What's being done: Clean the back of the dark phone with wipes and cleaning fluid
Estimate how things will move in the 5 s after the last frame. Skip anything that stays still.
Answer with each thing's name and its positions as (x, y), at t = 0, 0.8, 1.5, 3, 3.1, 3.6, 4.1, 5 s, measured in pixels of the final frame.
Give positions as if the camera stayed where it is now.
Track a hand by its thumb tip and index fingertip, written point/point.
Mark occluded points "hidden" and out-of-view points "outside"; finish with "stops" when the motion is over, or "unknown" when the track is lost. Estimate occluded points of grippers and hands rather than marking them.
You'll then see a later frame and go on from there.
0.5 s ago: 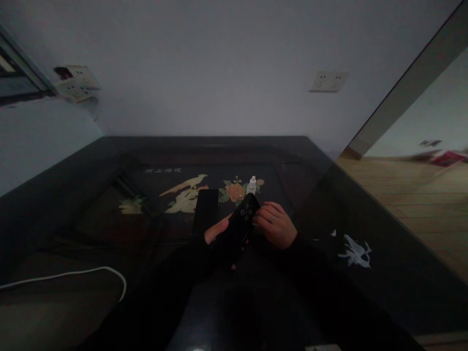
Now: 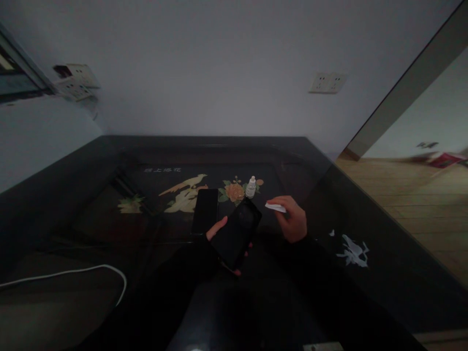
black phone case with charm: (237, 232) (247, 245) (254, 247) (257, 247) (258, 248) (258, 247) (249, 237) hidden
folded white wipe: (276, 208) (254, 214) (260, 214) (265, 213) (266, 213) (264, 220) (250, 227) (244, 219)
left hand: (227, 216)/(249, 236) (238, 228)/(258, 236) (248, 239)/(247, 221) (263, 267)/(250, 223) (262, 268)/(250, 223) (255, 260)/(252, 226) (241, 228)/(250, 223) unknown
right hand: (274, 210)/(265, 207) (256, 213)/(253, 214) (258, 210)/(256, 213) (262, 213)/(259, 212) (262, 214)/(260, 212) (264, 218)/(255, 215) (255, 226)/(246, 224) (244, 218)/(239, 216)

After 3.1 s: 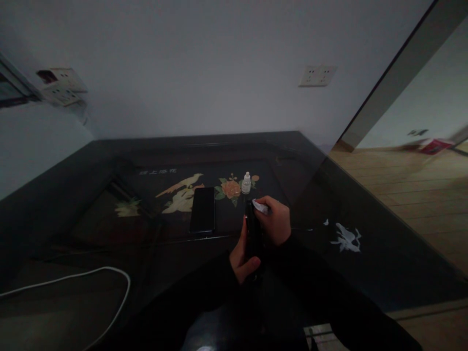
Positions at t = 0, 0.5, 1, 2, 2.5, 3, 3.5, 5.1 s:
black phone case with charm: (253, 240) (253, 239) (245, 231) hidden hidden (246, 230) (240, 224) (242, 225)
folded white wipe: (260, 207) (258, 213) (245, 221) (239, 213) (253, 204) (250, 204) (249, 210) (245, 212)
left hand: (258, 258)/(245, 217) (251, 252)/(247, 220) (237, 222)/(245, 217) unknown
right hand: (257, 207)/(254, 205) (258, 211)/(249, 208) (250, 219)/(241, 218) (239, 212)/(234, 211) (254, 206)/(247, 206) (252, 203)/(247, 203) (247, 212)/(244, 212) (248, 211)/(239, 211)

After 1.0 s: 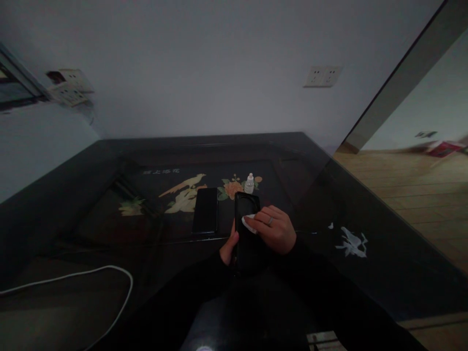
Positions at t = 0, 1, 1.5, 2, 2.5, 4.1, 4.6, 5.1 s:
folded white wipe: (249, 223) (242, 215) (256, 207) (253, 206) (252, 212) (249, 214) (250, 212) (256, 206)
right hand: (254, 221)/(245, 220) (243, 215)/(238, 212) (258, 208)/(251, 208) (256, 205)/(251, 205) (251, 214)/(247, 214) (252, 214)/(243, 213) (255, 212)/(246, 209) (261, 207)/(251, 204)

